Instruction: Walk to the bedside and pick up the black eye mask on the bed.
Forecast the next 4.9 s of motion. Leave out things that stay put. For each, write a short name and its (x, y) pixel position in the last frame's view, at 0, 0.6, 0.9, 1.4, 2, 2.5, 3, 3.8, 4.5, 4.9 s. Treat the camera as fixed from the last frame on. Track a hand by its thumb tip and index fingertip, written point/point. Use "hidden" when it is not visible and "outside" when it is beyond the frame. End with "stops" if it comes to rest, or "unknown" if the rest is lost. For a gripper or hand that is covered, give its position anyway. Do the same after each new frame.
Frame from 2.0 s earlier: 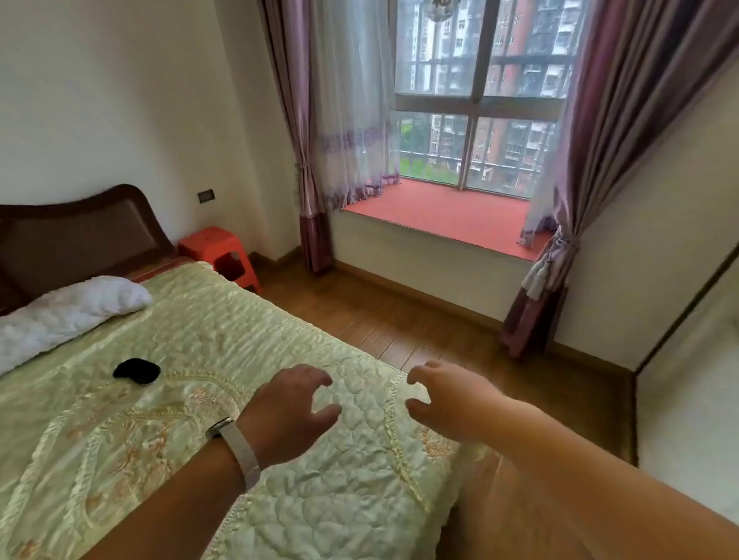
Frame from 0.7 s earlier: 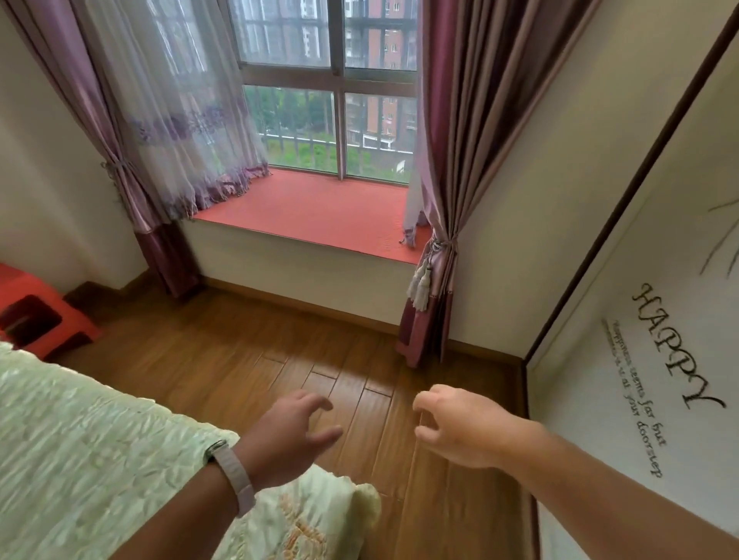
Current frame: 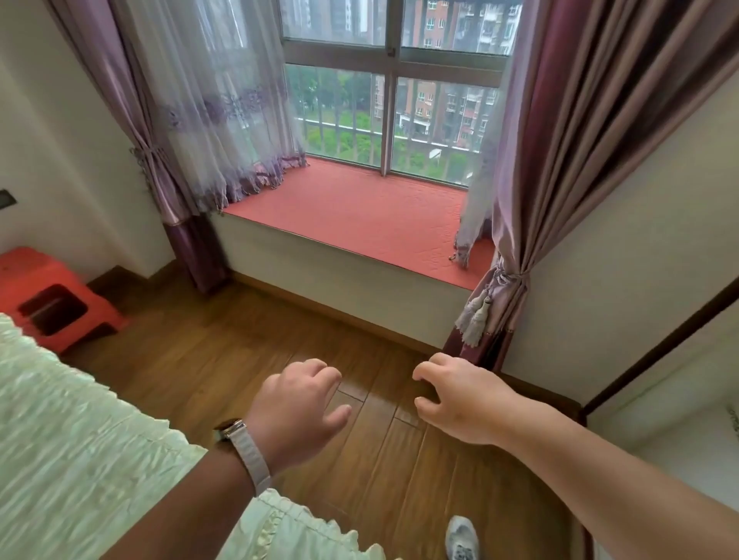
left hand: (353, 401)/(344, 374) (390, 280)/(375, 273) (352, 247)/(336, 243) (242, 218)/(232, 217) (142, 221)/(129, 225) (66, 206)/(49, 212) outside outside outside outside
right hand: (409, 392)/(407, 367) (420, 258)/(409, 251) (376, 237)/(364, 231) (268, 203)/(262, 199) (165, 205)/(156, 204) (82, 195)/(66, 196) outside outside outside outside

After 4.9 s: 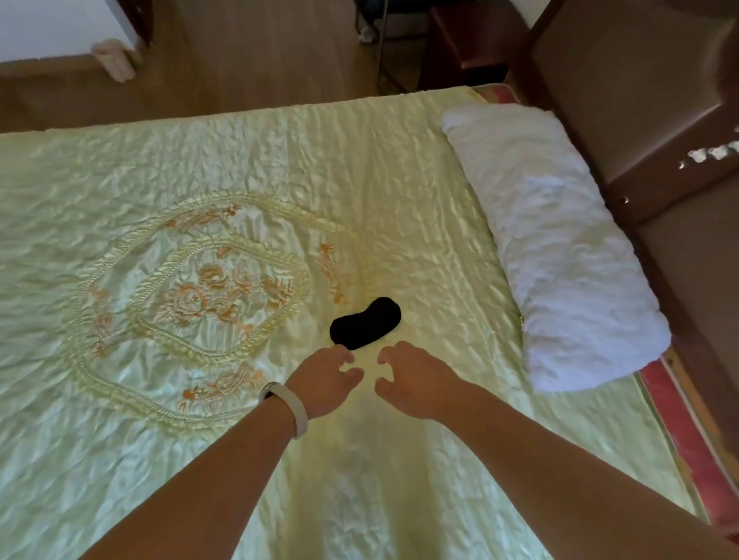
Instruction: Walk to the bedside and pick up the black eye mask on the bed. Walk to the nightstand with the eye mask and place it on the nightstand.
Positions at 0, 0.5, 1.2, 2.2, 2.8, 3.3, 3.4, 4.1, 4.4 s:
black eye mask with pale blue lining: (366, 326) (366, 326) (368, 322) (315, 319) (178, 473) hidden hidden hidden hidden
left hand: (360, 369)/(351, 363) (342, 338)/(341, 343) (352, 328)/(349, 321) (293, 306)/(319, 294) (177, 453)/(224, 415) unknown
right hand: (374, 376)/(378, 353) (385, 343)/(392, 332) (391, 319)/(390, 313) (324, 341)/(316, 315) outside/(169, 481) unknown

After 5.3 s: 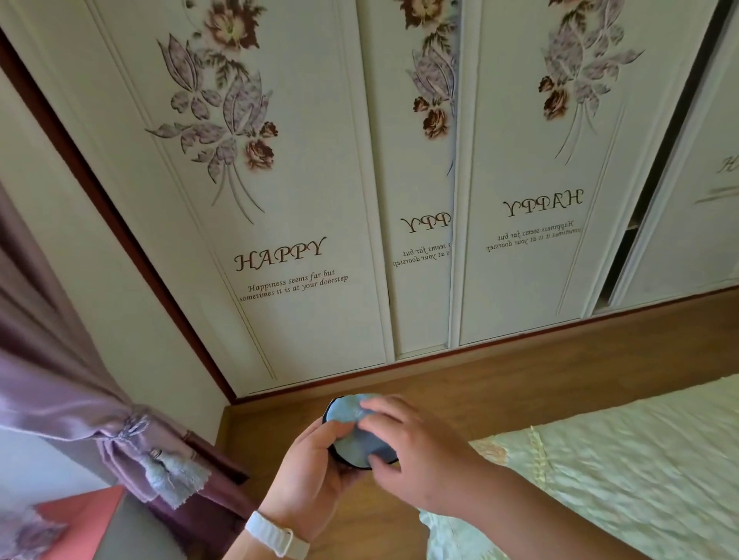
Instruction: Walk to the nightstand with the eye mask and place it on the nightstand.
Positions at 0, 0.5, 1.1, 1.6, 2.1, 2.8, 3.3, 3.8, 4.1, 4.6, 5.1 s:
black eye mask with pale blue lining: (357, 432) (337, 344) (303, 270) (340, 237) (405, 199) (490, 183) (579, 191) (656, 183) (689, 179) (722, 159) outside
left hand: (354, 434)/(364, 421) (334, 343)/(344, 339) (301, 269)/(311, 266) (339, 237)/(347, 234) (405, 197)/(412, 197) (491, 182)/(501, 183) (582, 189)/(591, 194) (658, 181)/(669, 185) (690, 176)/(701, 179) (724, 157)/(736, 159) outside
right hand: (372, 451)/(360, 422) (343, 357)/(337, 339) (302, 276)/(300, 262) (343, 243)/(339, 232) (407, 206)/(404, 192) (484, 187)/(491, 176) (574, 196)/(582, 185) (650, 188)/(658, 176) (682, 185)/(691, 173) (713, 165)/(725, 151) outside

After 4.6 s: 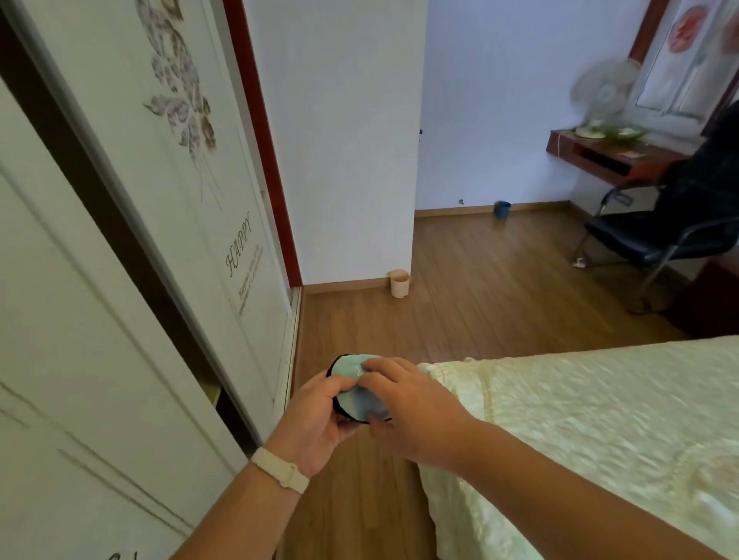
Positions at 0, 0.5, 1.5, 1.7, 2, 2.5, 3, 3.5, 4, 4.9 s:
black eye mask with pale blue lining: (357, 388) (380, 310) (379, 218) (368, 197) (377, 185) (421, 173) (481, 162) (522, 159) (578, 159) (702, 172)
left hand: (353, 380)/(365, 368) (377, 306)/(383, 301) (377, 213)/(380, 213) (367, 194)/(372, 192) (376, 182)/(381, 181) (422, 170)/(429, 170) (482, 160)/(490, 160) (524, 158)/(531, 158) (581, 157)/(588, 160) (705, 170)/(713, 175)
right hand: (367, 415)/(352, 376) (386, 328)/(378, 303) (382, 227)/(377, 211) (371, 205)/(368, 192) (377, 189)/(376, 179) (420, 177)/(421, 168) (478, 165)/(482, 156) (515, 162)/(522, 153) (571, 160)/(580, 152) (699, 173)/(706, 167)

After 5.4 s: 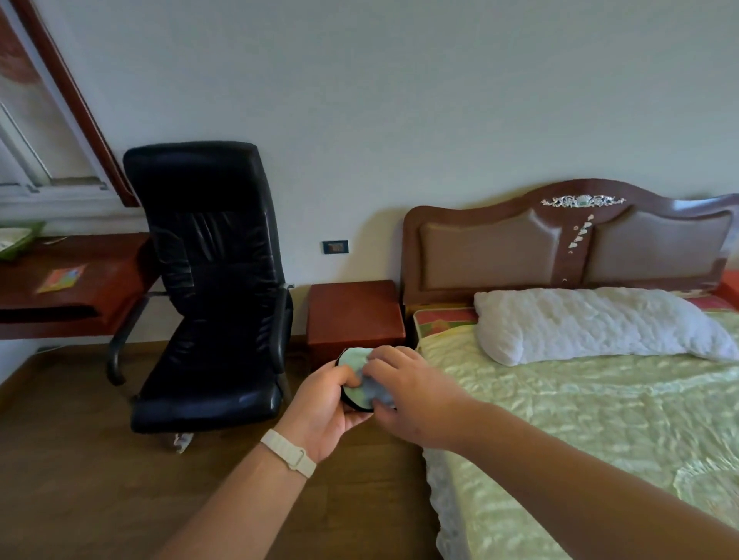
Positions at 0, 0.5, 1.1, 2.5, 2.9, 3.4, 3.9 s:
black eye mask with pale blue lining: (363, 379) (341, 307) (378, 237) (349, 225) (365, 241) (381, 273) (383, 285)
left hand: (358, 384)/(367, 360) (337, 310)/(344, 297) (376, 239)/(380, 233) (346, 226)/(350, 223) (363, 243)/(366, 241) (379, 274)/(382, 271) (381, 286)/(383, 285)
right hand: (369, 399)/(355, 370) (344, 318)/(336, 298) (384, 243)/(377, 232) (350, 226)/(350, 222) (366, 241)/(366, 238) (380, 274)/(381, 270) (382, 288)/(383, 283)

